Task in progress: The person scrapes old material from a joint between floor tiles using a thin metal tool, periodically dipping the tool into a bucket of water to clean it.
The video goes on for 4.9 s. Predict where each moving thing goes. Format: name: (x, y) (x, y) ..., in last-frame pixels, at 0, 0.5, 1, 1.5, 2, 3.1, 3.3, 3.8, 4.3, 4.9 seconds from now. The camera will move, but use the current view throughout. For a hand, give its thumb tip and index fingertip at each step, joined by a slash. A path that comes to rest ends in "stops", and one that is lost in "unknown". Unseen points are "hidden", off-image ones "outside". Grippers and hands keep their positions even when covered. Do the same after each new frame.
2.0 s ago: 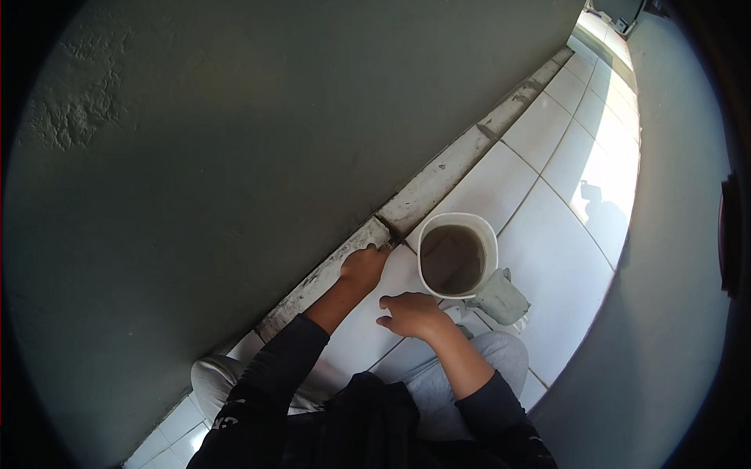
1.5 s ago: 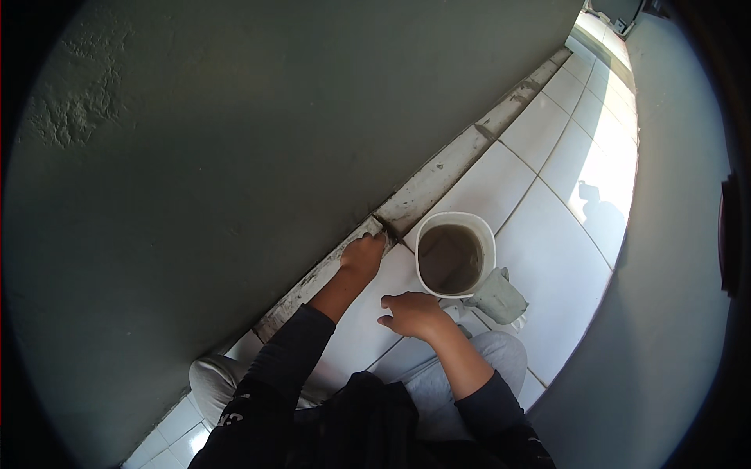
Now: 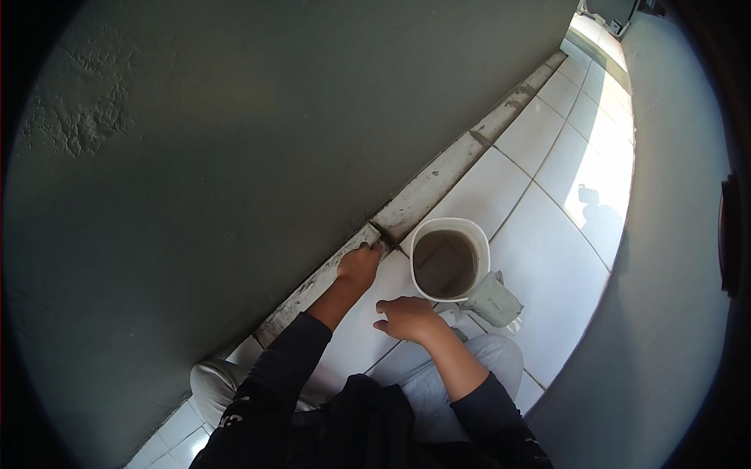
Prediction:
yellow and black utility knife: (378, 245) (360, 268) (392, 287) (454, 260) (456, 266) (393, 242) (401, 232) (406, 250) stops
white plastic water bucket: (451, 259) (451, 259) (451, 259) (451, 259) (459, 256) (468, 250) (477, 245) (492, 240) stops
left hand: (367, 267)/(374, 254) (366, 256)/(368, 249) (390, 273)/(389, 259) (429, 280)/(404, 261) (435, 278)/(418, 244) (404, 316)/(408, 298) stops
right hand: (376, 327)/(382, 313) (379, 322)/(384, 310) (401, 264)/(393, 267) (460, 263)/(462, 257) (461, 274)/(458, 261) (396, 251)/(395, 236) (407, 243)/(405, 228) (411, 249)/(408, 246) (407, 247)/(409, 252) (411, 245)/(411, 251)

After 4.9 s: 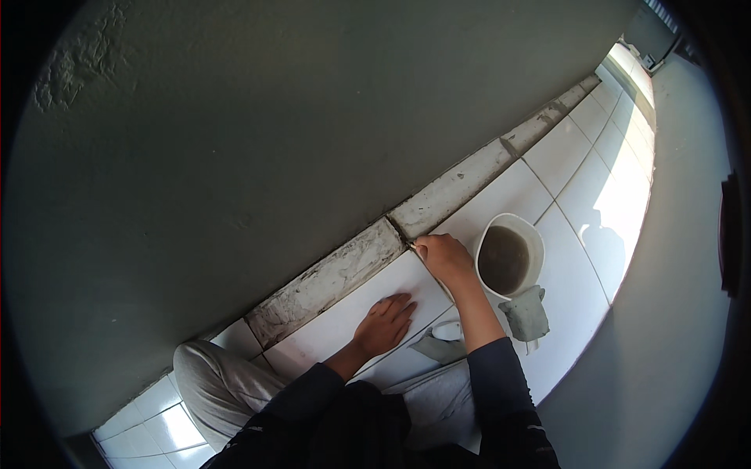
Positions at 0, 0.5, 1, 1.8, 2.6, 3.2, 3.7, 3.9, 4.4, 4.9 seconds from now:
yellow and black utility knife: (414, 246) (408, 240) (412, 247) (405, 238) (403, 232) (399, 229) (395, 226) (396, 231) (396, 229) (393, 225)
right hand: (424, 246)/(423, 252) (420, 244)/(418, 250) (422, 245)/(420, 252) (417, 242)/(414, 245) (413, 237)/(413, 243) (408, 236)/(408, 239) (404, 233)/(404, 236) stops

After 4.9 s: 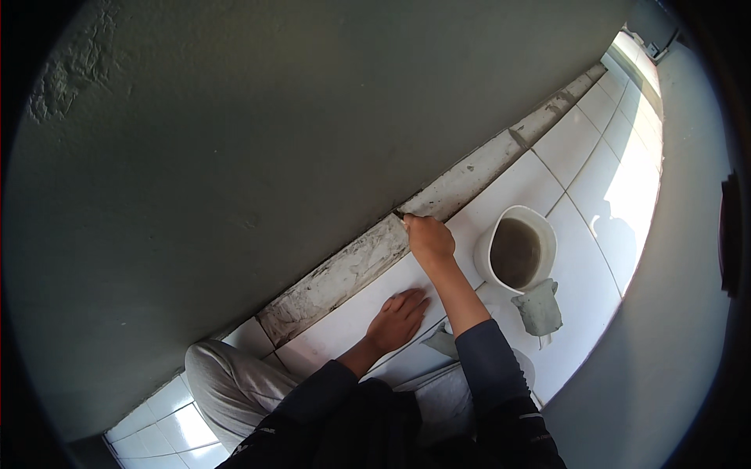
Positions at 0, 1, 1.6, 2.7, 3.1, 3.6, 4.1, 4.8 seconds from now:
yellow and black utility knife: (404, 220) (409, 222) (407, 223) (444, 253) (437, 257) (423, 245) stops
right hand: (412, 225)/(412, 228) (417, 227)/(417, 230) (414, 227)/(415, 231) (448, 264)/(444, 250) (433, 266)/(433, 253) (430, 259)/(430, 257) (432, 247)/(432, 249) (431, 242)/(429, 243)

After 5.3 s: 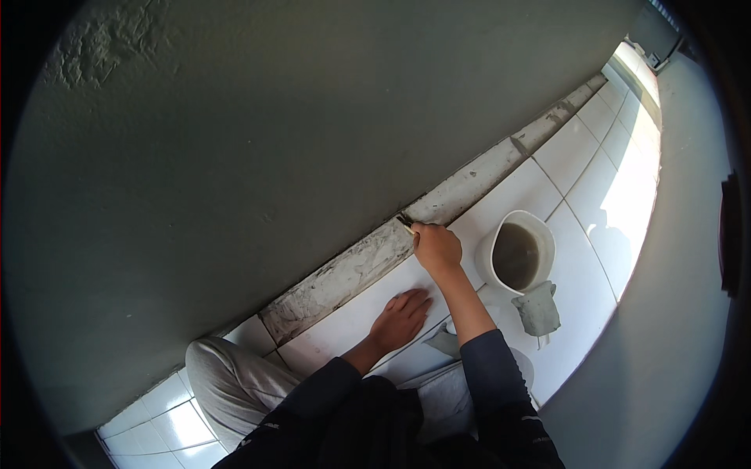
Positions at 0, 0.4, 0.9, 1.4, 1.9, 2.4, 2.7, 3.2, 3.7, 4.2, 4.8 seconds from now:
yellow and black utility knife: (410, 227) (408, 236) (414, 226) (392, 247) (420, 238) (419, 242) (418, 240) (415, 231) (410, 230) (414, 233) (429, 255)
right hand: (422, 237)/(421, 238) (423, 238)/(417, 238) (417, 238)/(417, 236) (402, 252)/(402, 252) (431, 245)/(430, 245) (431, 246)/(428, 246) (430, 245)/(428, 244) (426, 237)/(423, 235) (422, 241)/(419, 241) (425, 239)/(423, 240) (433, 272)/(438, 248)

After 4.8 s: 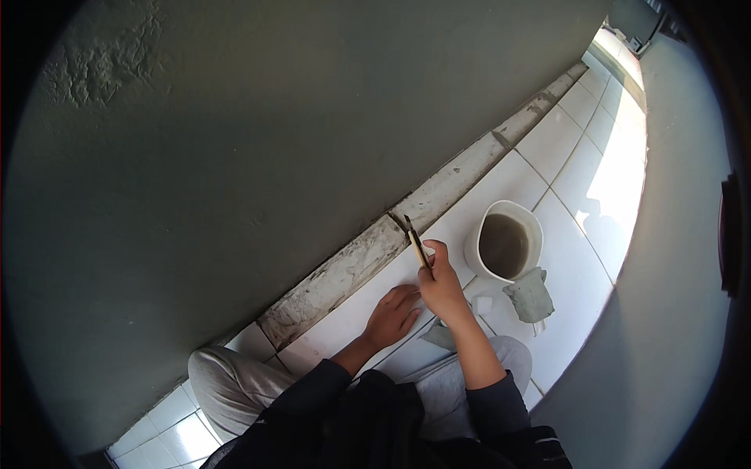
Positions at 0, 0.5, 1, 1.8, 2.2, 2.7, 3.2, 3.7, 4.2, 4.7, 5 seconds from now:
yellow and black utility knife: (419, 251) (374, 265) (392, 255) (400, 244) (402, 245) (399, 244) (402, 241) (401, 248) (396, 244) (391, 251) (398, 245)
left hand: (419, 311)/(422, 293) (376, 256)/(384, 266) (377, 266)/(387, 250) (382, 266)/(393, 244) (391, 264)/(394, 248) (390, 263)/(392, 248) (394, 261)/(392, 250) (393, 264)/(392, 252) (386, 264)/(389, 246) (367, 266)/(382, 250) (374, 260)/(391, 246)
right hand: (424, 267)/(428, 243) (408, 274)/(423, 253) (433, 259)/(437, 255) (430, 256)/(435, 254) (430, 256)/(435, 255) (428, 253)/(432, 252) stops

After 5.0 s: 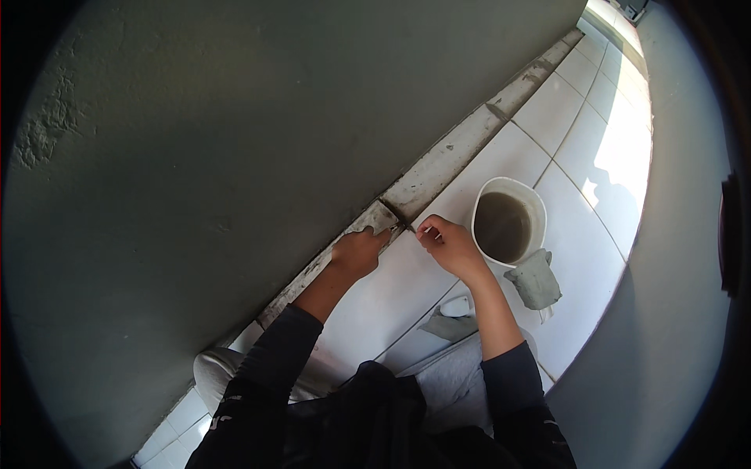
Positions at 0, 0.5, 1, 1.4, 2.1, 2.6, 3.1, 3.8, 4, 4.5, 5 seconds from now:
yellow and black utility knife: (392, 232) (392, 238) (396, 233) (397, 231) (397, 230) (392, 236) (402, 229) (425, 206) (415, 230) stops
left hand: (368, 249)/(385, 233) (367, 259)/(379, 246) (369, 253)/(384, 237) (369, 253)/(387, 239) (373, 251)/(389, 233) (373, 258)/(383, 245) (383, 249)/(390, 237) (407, 261)/(401, 251) (421, 286)/(418, 270) stops

